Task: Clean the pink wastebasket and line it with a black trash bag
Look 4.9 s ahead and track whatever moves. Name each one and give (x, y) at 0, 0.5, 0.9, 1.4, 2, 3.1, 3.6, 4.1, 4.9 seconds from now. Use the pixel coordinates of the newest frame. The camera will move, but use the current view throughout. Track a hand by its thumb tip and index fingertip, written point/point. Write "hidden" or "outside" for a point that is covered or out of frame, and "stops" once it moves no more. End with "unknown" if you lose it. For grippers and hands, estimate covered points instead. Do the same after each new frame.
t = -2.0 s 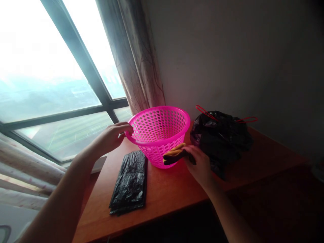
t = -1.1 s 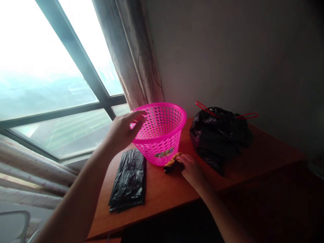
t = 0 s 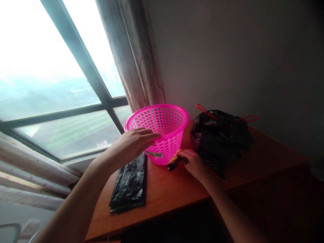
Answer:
pink plastic wastebasket: (159, 134) (159, 135) (157, 134) (159, 136) (157, 132) (152, 137) (152, 138) (152, 137) (156, 137)
yellow and dark cleaning cloth: (176, 160) (177, 145) (174, 162) (180, 145) (176, 160) (177, 160) (189, 168) (186, 166) (192, 165)
left hand: (155, 143)/(164, 138) (135, 138)/(146, 137) (126, 135)/(139, 136) (127, 131)/(133, 133) (166, 144)/(169, 136) (145, 149)/(153, 143) (145, 149)/(153, 142) (145, 149)/(153, 142) (146, 147)/(151, 136)
right hand: (185, 159)/(177, 155) (185, 147)/(181, 142) (183, 160)/(174, 157) (188, 147)/(184, 142) (185, 158)/(177, 156) (185, 161)/(176, 153) (193, 158)/(189, 152) (190, 167)/(183, 160) (179, 181)/(169, 178)

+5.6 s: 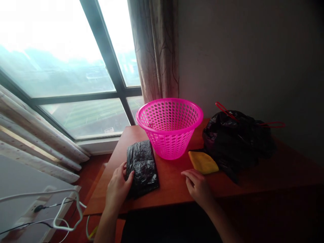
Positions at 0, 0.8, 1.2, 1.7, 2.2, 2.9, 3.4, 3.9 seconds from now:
empty black trash bag: (142, 168) (144, 177) (146, 179) (145, 183) (135, 173) (136, 166) (143, 170) (134, 164)
left hand: (131, 170)/(127, 163) (129, 183)/(127, 172) (126, 182)/(122, 173) (136, 183)/(134, 168) (127, 179)/(126, 181) (132, 182)/(134, 171) (143, 182)/(141, 176) (142, 190)/(140, 180)
right hand: (189, 177)/(180, 175) (166, 188)/(155, 174) (163, 176)/(155, 170) (157, 171)/(152, 165) (153, 174)/(152, 152) (143, 192)/(137, 170) (154, 179)/(145, 165) (141, 192)/(140, 176)

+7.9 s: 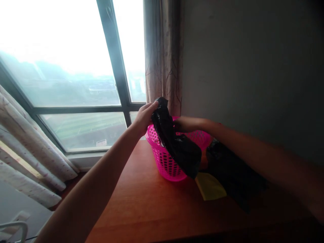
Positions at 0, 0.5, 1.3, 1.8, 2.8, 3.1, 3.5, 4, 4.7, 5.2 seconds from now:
empty black trash bag: (176, 142) (184, 144) (172, 123) (177, 126) (180, 128) (177, 126) (177, 126) (178, 127) (180, 135) (174, 136)
left hand: (161, 103)/(159, 109) (174, 106)/(174, 104) (127, 120)/(125, 113) (132, 126)/(132, 121) (158, 145)/(158, 131) (162, 140)/(162, 136) (163, 142)/(164, 144) (165, 154)/(165, 151) (148, 144)/(153, 140) (155, 115)/(155, 111)
right hand: (174, 128)/(173, 128) (162, 106)/(165, 106) (213, 117)/(212, 111) (223, 125)/(219, 119) (202, 139)/(197, 125) (191, 137)/(189, 135) (200, 144)/(197, 143) (206, 149)/(202, 150) (213, 137)/(207, 134) (183, 107)/(180, 109)

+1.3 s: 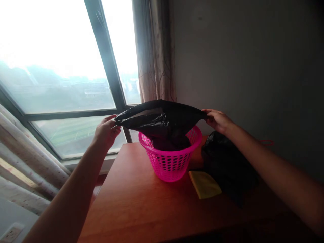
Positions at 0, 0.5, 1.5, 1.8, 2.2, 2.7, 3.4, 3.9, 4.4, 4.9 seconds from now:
pink plastic wastebasket: (170, 157) (170, 157) (170, 157) (170, 157) (170, 157) (170, 157) (170, 157) (170, 157) (170, 157) (169, 184)
empty black trash bag: (165, 124) (169, 127) (170, 129) (168, 127) (168, 128) (169, 128) (171, 136) (168, 137) (170, 139) (173, 153)
left hand: (119, 124)/(117, 116) (123, 129)/(124, 125) (148, 147)/(148, 133) (154, 141)/(153, 138) (155, 144)/(156, 146) (157, 155)/(157, 152) (139, 147)/(144, 142) (148, 117)/(148, 113) (153, 116)/(152, 119) (152, 127)/(152, 124)
right hand: (205, 116)/(203, 110) (214, 123)/(211, 118) (192, 139)/(187, 125) (182, 137)/(181, 135) (191, 144)/(188, 143) (197, 149)/(193, 150) (203, 136)/(197, 134) (176, 108)/(174, 110) (175, 114)/(177, 117) (174, 123)/(175, 124)

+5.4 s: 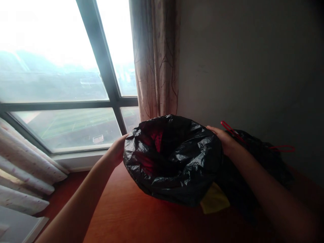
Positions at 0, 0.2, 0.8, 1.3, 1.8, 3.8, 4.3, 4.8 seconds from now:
pink plastic wastebasket: (171, 184) (174, 200) (172, 207) stops
empty black trash bag: (172, 158) (173, 156) (174, 153) (173, 152) (172, 153) (174, 166) (172, 165) (171, 154)
left hand: (137, 134)/(139, 130) (132, 143)/(136, 140) (130, 151)/(133, 149) (129, 154)/(130, 149) (129, 178)/(132, 175) (173, 164)/(178, 165) (171, 158)/(174, 155) (162, 142)/(163, 140)
right hand: (204, 128)/(200, 130) (215, 133)/(209, 135) (211, 138)/(208, 138) (209, 144)/(207, 143) (225, 164)/(216, 163) (188, 156)/(183, 162) (191, 166)/(182, 167) (191, 163)/(185, 163)

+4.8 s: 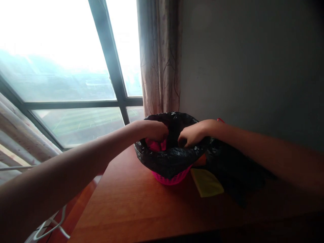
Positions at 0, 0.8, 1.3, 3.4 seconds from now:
pink plastic wastebasket: (171, 178) (171, 178) (171, 178) (187, 145)
empty black trash bag: (172, 145) (172, 148) (172, 148) (185, 123)
left hand: (165, 135)/(166, 133) (171, 131)/(175, 132) (162, 147)/(164, 145) (180, 156)/(170, 142)
right hand: (189, 151)/(184, 151) (187, 164)/(184, 170) (192, 156)/(187, 156) (196, 161)/(200, 148)

